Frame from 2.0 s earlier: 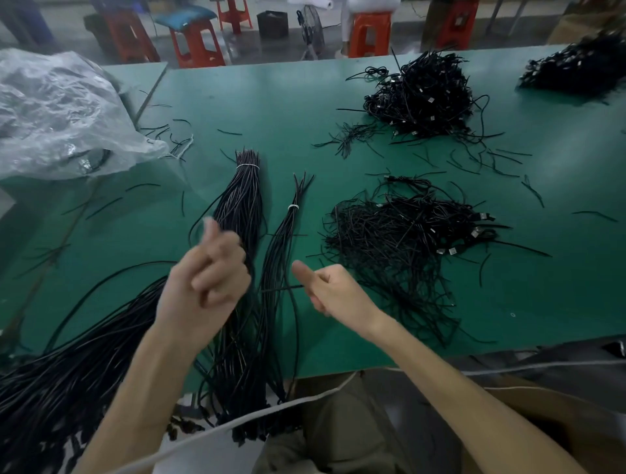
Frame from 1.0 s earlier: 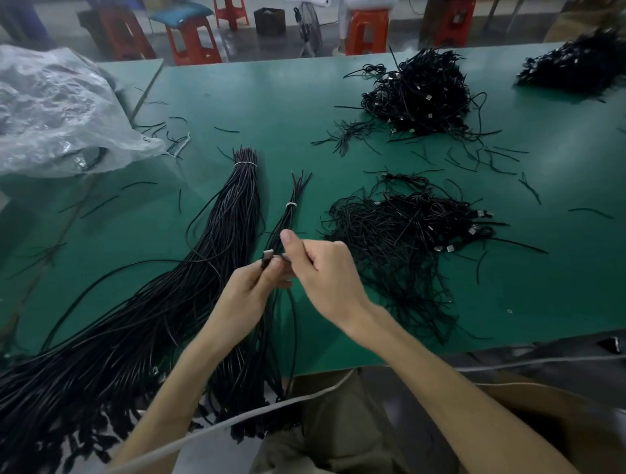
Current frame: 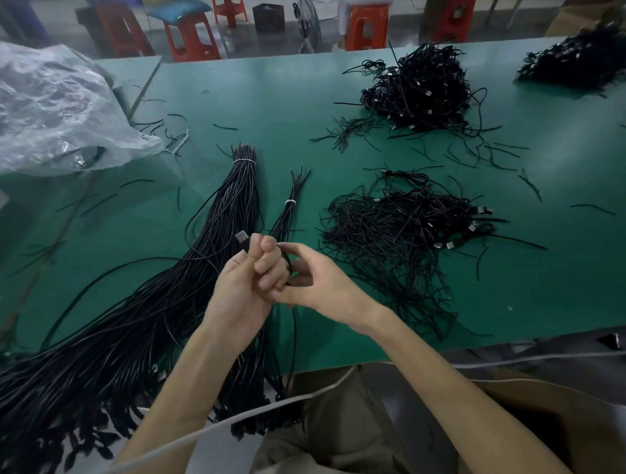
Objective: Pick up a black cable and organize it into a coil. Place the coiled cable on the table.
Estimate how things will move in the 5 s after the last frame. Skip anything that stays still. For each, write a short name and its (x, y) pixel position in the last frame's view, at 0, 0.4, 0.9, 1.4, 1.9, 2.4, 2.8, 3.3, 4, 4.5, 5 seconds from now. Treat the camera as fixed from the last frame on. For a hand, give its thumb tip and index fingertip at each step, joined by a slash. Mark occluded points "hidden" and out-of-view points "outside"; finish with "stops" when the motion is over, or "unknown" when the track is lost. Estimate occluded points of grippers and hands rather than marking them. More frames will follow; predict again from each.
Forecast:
black USB cable: (279, 262) (293, 269) (288, 263) (285, 274) (296, 282) (292, 290) (304, 281) (287, 248) (283, 249) (285, 250) (302, 251)
black twist tie: hidden hidden hidden hidden hidden hidden hidden hidden hidden (353, 232) (305, 268)
left hand: (259, 233)/(274, 250) (292, 251)/(312, 271) (290, 275)/(303, 283) (296, 288)/(286, 276) (306, 288)/(286, 297) (297, 291)/(284, 309) (308, 290)/(291, 297) (283, 252)/(278, 278) (281, 252)/(284, 278) (281, 255)/(284, 279) (299, 252)/(295, 275)
right hand: (272, 292)/(274, 250) (284, 282)/(280, 260) (280, 284)/(280, 254) (294, 291)/(294, 283) (327, 287)/(308, 288) (314, 288)/(303, 288) (328, 282)/(316, 284) (337, 227)/(345, 198) (349, 230)/(359, 228) (354, 230)/(355, 234) (307, 268)/(312, 272)

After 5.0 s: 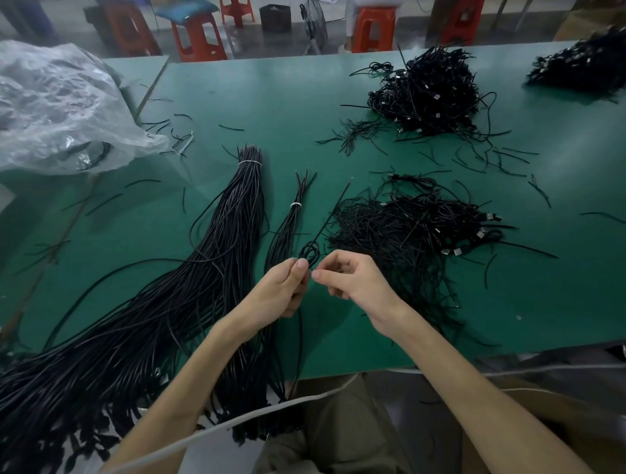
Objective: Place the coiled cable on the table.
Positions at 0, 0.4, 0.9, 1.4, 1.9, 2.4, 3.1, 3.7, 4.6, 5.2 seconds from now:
black USB cable: (308, 255) (306, 257) (319, 270) (312, 271) (309, 283) (320, 258) (318, 253) (299, 272) (304, 265) (462, 214)
black twist tie: (311, 273) (313, 276) (317, 278) (315, 281) (321, 280) (326, 260) (327, 256) (309, 270) (317, 263) hidden
left hand: (306, 256)/(301, 279) (301, 254)/(299, 283) (318, 269)/(305, 296) (311, 259)/(303, 296) (304, 266)/(321, 285) (315, 264)/(318, 247) (300, 257)/(321, 229) (307, 254)/(294, 289) (314, 245)/(304, 282) (303, 280)/(277, 281)
right hand: (313, 273)/(318, 277) (317, 284)/(323, 286) (307, 294)/(299, 256) (318, 279)/(327, 284) (331, 271)/(339, 279) (334, 261)/(329, 269) (338, 252)/(335, 261) (314, 260)/(322, 272) (326, 252)/(332, 263) (450, 193)/(452, 208)

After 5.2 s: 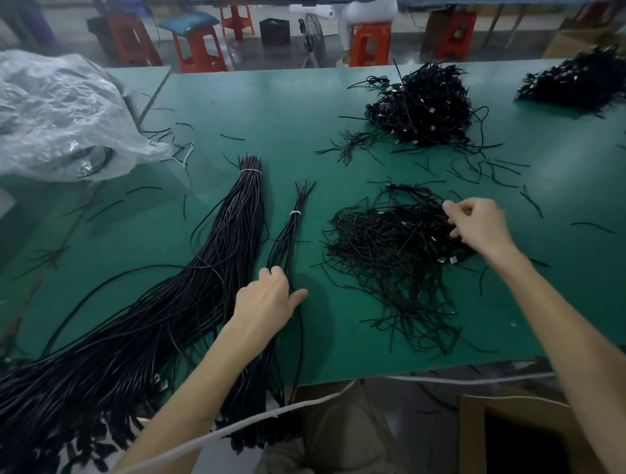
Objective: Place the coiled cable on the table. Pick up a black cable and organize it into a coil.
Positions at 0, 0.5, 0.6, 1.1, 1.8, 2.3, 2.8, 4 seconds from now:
black USB cable: hidden (300, 285) (297, 284) (319, 273) (319, 283) (305, 252) (304, 263) (286, 256)
left hand: (302, 287)/(276, 288) (298, 278)/(295, 289) (296, 276)/(293, 288) (304, 287)/(300, 266) (316, 279)/(312, 277) (264, 186)/(284, 207) (259, 207)/(272, 224) (282, 222)/(292, 224)
right hand: (446, 203)/(447, 217) (306, 289)/(307, 281) (293, 293)/(300, 282) (320, 275)/(318, 272) (335, 270)/(332, 265) (342, 270)/(336, 265) (338, 279)/(334, 272) (297, 286)/(299, 281)

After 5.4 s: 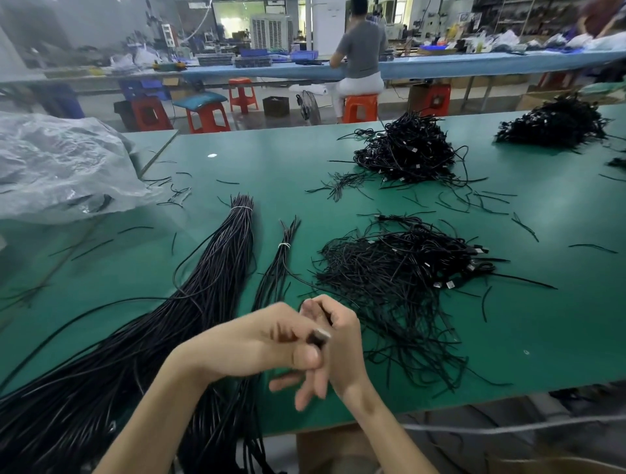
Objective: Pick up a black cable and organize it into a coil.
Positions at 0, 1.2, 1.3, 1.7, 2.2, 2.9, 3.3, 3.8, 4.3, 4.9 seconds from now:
black USB cable: (317, 340) (286, 298) (276, 302) (302, 340) (277, 306) (277, 308) (282, 320) (257, 308) (266, 315) (294, 315)
left hand: (327, 348)/(323, 378) (278, 280)/(292, 270) (265, 272)/(290, 270) (311, 350)/(290, 381) (269, 315)/(287, 303) (283, 316)/(271, 349) (281, 322)/(269, 341) (242, 277)/(268, 284) (246, 285)/(253, 303) (279, 295)/(305, 309)
right hand: (305, 298)/(305, 325) (299, 298)/(292, 334) (289, 301)/(291, 341) (296, 297)/(312, 345) (302, 296)/(284, 313) (282, 306)/(301, 346) (296, 299)/(302, 340) (274, 322)/(277, 347) (264, 325)/(272, 311) (288, 325)/(292, 296)

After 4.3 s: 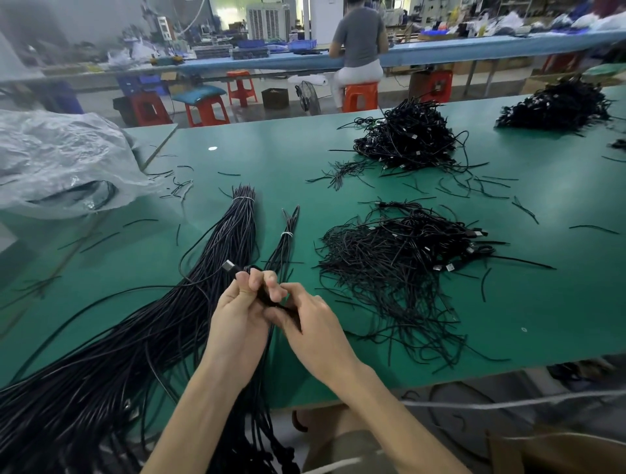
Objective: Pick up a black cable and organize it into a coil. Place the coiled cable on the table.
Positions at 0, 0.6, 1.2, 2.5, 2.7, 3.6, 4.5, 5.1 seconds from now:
black USB cable: (269, 298) (296, 297) (323, 321) (306, 284) (306, 283) (309, 285) (311, 299) (318, 302)
black twist tie: hidden hidden hidden hidden hidden (380, 271) (312, 303) (310, 312)
left hand: (249, 270)/(256, 287) (281, 277)/(307, 290) (319, 321)/(314, 313) (297, 284)/(305, 310) (297, 284)/(305, 308) (299, 286)/(310, 311) (305, 286)/(311, 317) (313, 293)/(309, 320)
right hand: (268, 307)/(275, 295) (290, 307)/(294, 280) (331, 323)/(329, 316) (382, 295)/(391, 289) (374, 300)/(388, 294) (382, 267)/(385, 271) (315, 298)/(333, 298) (308, 315)/(314, 281)

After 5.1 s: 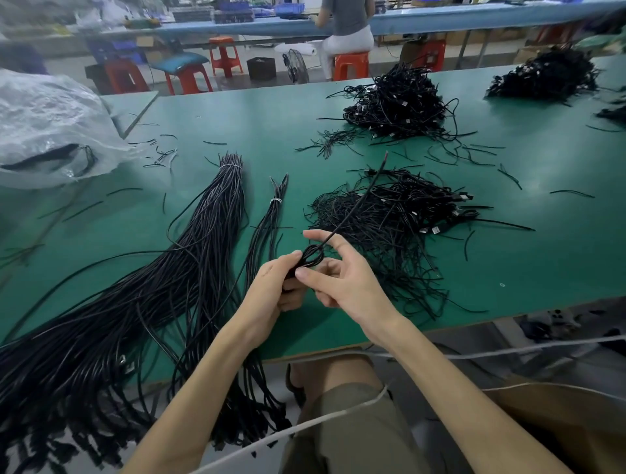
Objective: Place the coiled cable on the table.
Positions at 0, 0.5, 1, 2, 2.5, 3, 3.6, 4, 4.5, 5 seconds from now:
black USB cable: (307, 259) (300, 263) (300, 264) (304, 265) (302, 261) (287, 278) (300, 270) (297, 261) (327, 218) (453, 201)
black twist tie: (299, 269) (300, 273) (304, 272) (316, 271) (312, 264) (296, 275) (309, 273) (304, 264) (333, 221) hidden
left hand: (303, 251)/(299, 276) (293, 256)/(288, 279) (294, 253)/(291, 286) (302, 269)/(302, 256) (288, 247)/(309, 249) (301, 251)/(274, 286) (292, 284)/(306, 250) (302, 247)/(289, 273) (304, 221)/(303, 244) (264, 269)/(247, 272)
right hand: (297, 271)/(303, 239) (296, 277)/(313, 270) (309, 270)/(320, 279) (314, 265)/(321, 274) (320, 264)/(327, 275) (304, 272)/(312, 282) (315, 271)/(325, 282) (314, 259)/(319, 270) (341, 219)/(344, 228) (465, 192)/(458, 205)

